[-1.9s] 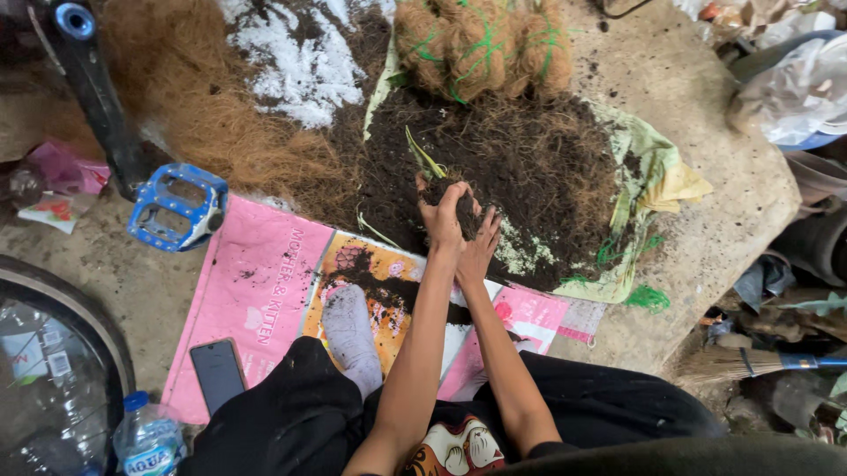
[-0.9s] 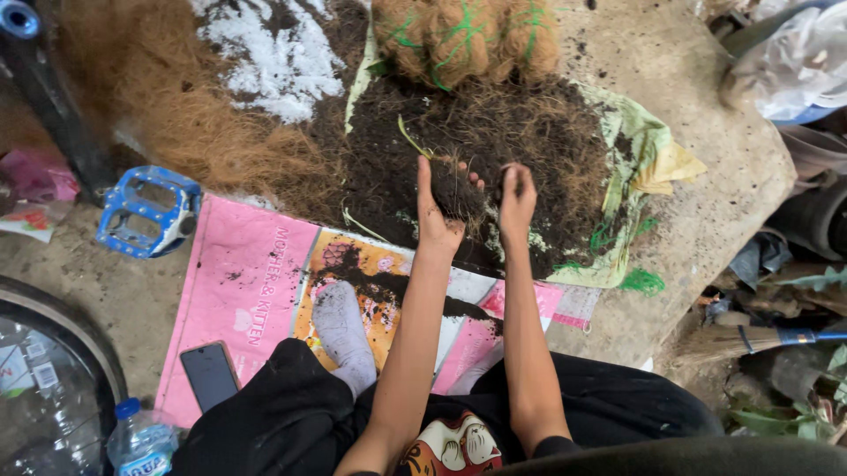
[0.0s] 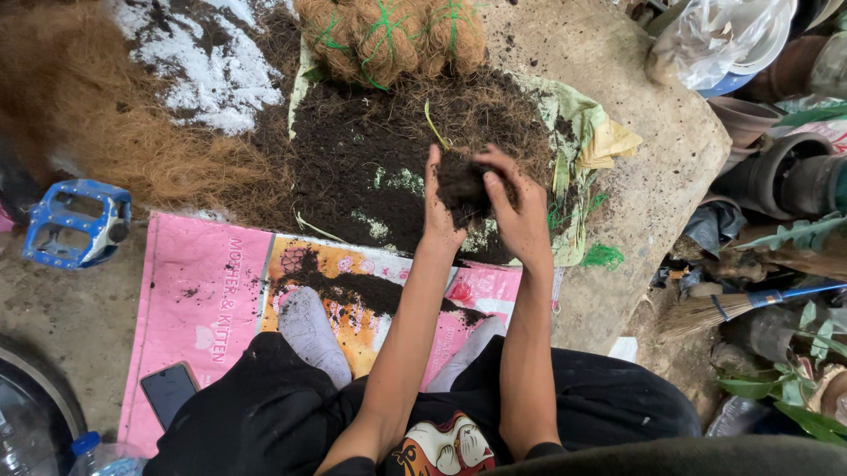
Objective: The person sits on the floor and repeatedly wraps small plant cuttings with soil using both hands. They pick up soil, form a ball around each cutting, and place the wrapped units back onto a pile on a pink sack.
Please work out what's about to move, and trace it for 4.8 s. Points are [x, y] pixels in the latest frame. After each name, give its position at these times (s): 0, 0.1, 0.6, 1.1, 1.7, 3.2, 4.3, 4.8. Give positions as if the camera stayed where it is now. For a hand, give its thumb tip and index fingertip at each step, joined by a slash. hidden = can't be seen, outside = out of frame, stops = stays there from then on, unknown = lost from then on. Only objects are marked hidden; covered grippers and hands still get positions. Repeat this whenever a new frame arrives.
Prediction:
plant cutting with soil ball: [461, 181] [462, 184] [492, 186] [496, 188] [447, 184] [440, 171] [380, 197] [338, 201]
left hand: [427, 155]/[462, 157] [422, 152]/[463, 154] [521, 191]/[493, 176] [527, 196]/[498, 177] [453, 160]/[445, 157] [447, 159]/[452, 153] [400, 182]/[390, 176] [325, 195]/[328, 181]
right hand: [492, 175]/[483, 159] [506, 166]/[497, 145] [530, 176]/[492, 177] [516, 173]/[500, 158] [501, 175]/[488, 146] [507, 177]/[471, 158] [445, 195]/[460, 185] [376, 226]/[417, 195]

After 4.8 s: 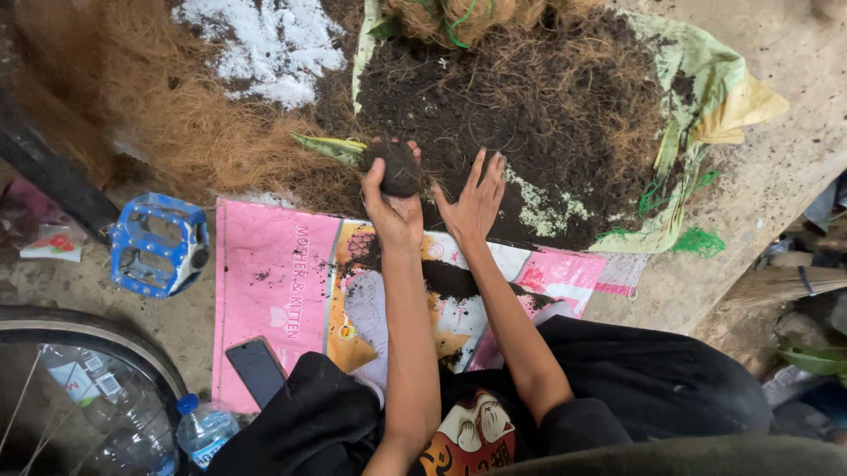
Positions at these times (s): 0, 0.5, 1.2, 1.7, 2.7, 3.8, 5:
plant cutting with soil ball: [392, 167] [387, 167] [495, 168] [576, 179] [581, 186] [459, 181] [412, 153]
left hand: [377, 162]/[379, 139] [355, 155]/[374, 140] [494, 131]/[508, 150] [554, 137]/[596, 143] [610, 182]/[605, 159] [453, 150]/[464, 160] [389, 138]/[402, 125]
right hand: [432, 182]/[485, 147] [407, 174]/[408, 149] [598, 121]/[589, 116] [635, 160]/[631, 147] [684, 180]/[609, 129] [516, 164]/[523, 139] [435, 173]/[436, 164]

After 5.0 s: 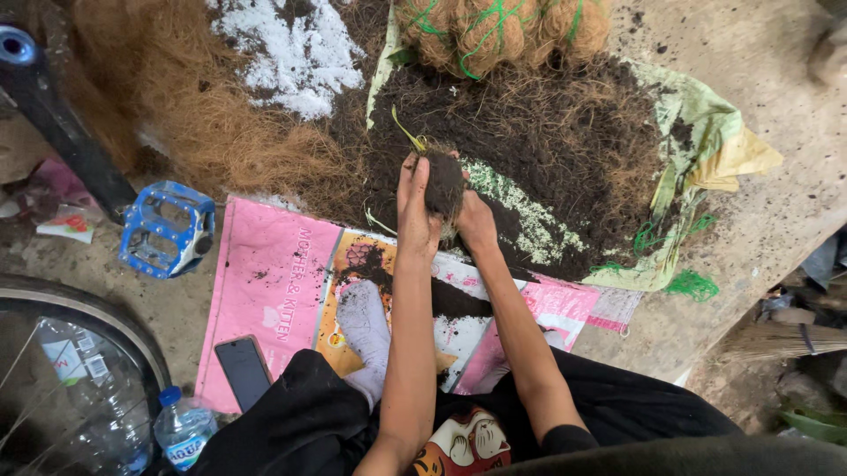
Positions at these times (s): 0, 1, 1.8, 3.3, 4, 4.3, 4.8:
plant cutting with soil ball: [439, 181] [568, 205] [568, 219] [558, 221] [410, 177] [406, 186] [424, 185]
left hand: [420, 166]/[433, 155] [551, 179]/[576, 181] [540, 169]/[581, 175] [595, 222]/[575, 220] [428, 168]/[401, 152] [407, 179]/[394, 168] [397, 174]/[402, 171]
right hand: [454, 201]/[455, 192] [617, 188]/[598, 183] [588, 212]/[577, 193] [601, 181]/[559, 182] [472, 211]/[520, 196] [431, 192]/[464, 157] [403, 207]/[416, 175]

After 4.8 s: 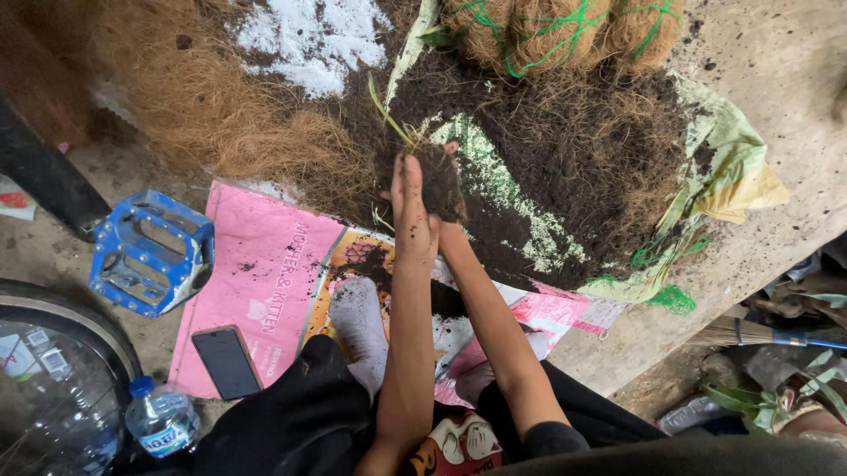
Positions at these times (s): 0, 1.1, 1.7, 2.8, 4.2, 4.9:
plant cutting with soil ball: [434, 178] [679, 243] [710, 280] [674, 292] [439, 187] [493, 186]
left hand: [408, 165]/[407, 156] [643, 176]/[698, 181] [690, 208]/[743, 212] [749, 327]/[714, 296] [418, 151]/[418, 133] [460, 152]/[502, 126]
right hand: [397, 189]/[416, 155] [751, 258]/[779, 237] [816, 305]/[827, 284] [762, 247]/[702, 255] [426, 215]/[430, 174] [550, 175]/[547, 179]

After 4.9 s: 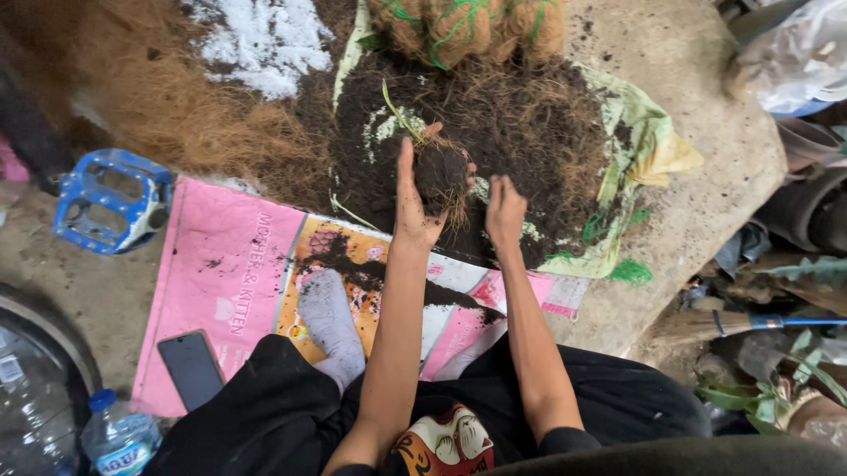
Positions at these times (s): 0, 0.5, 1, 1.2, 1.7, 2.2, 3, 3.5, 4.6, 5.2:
plant cutting with soil ball: [438, 172] [524, 192] [549, 199] [552, 197] [539, 202] [527, 208] [525, 221] [502, 207] [382, 181] [414, 179]
left hand: [407, 144]/[439, 126] [505, 159]/[525, 156] [523, 167]/[549, 164] [526, 162]/[558, 158] [567, 187]/[559, 176] [560, 193]/[551, 188] [561, 206]/[547, 213] [533, 182]/[526, 192] [353, 161]/[369, 155] [423, 161]/[421, 148]
right hand: [495, 180]/[495, 185] [561, 165]/[550, 166] [569, 197]/[562, 170] [591, 192]/[583, 163] [610, 187]/[560, 147] [613, 192]/[535, 166] [554, 184]/[531, 176] [538, 184]/[525, 161] [407, 216]/[426, 181] [495, 174]/[493, 183]

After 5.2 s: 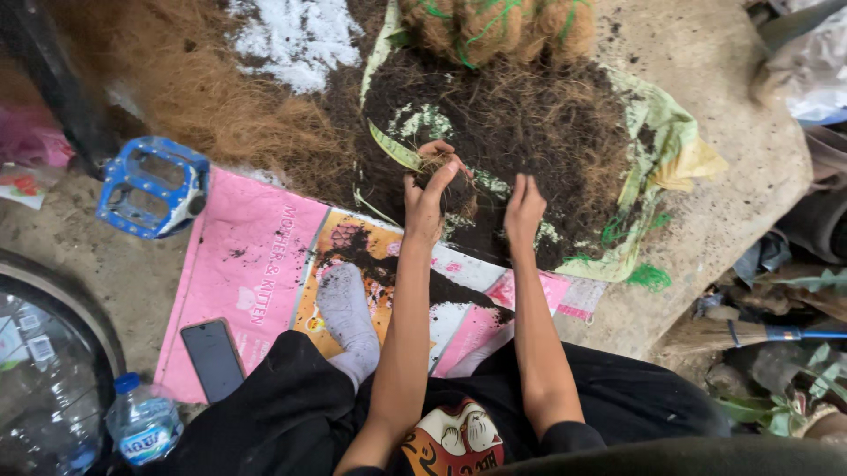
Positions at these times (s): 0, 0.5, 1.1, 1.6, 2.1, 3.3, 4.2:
plant cutting with soil ball: [443, 181] [529, 195] [547, 214] [543, 207] [544, 222] [417, 167] [423, 189]
left hand: [454, 163]/[451, 150] [521, 169]/[532, 163] [539, 171]/[553, 174] [573, 207]/[564, 197] [579, 221]/[564, 213] [399, 157]/[414, 143] [425, 166]/[423, 162]
right hand: [519, 176]/[517, 185] [552, 177]/[547, 169] [573, 215]/[573, 191] [614, 188]/[554, 162] [586, 185]/[546, 188] [436, 210]/[480, 182] [445, 188]/[446, 188]

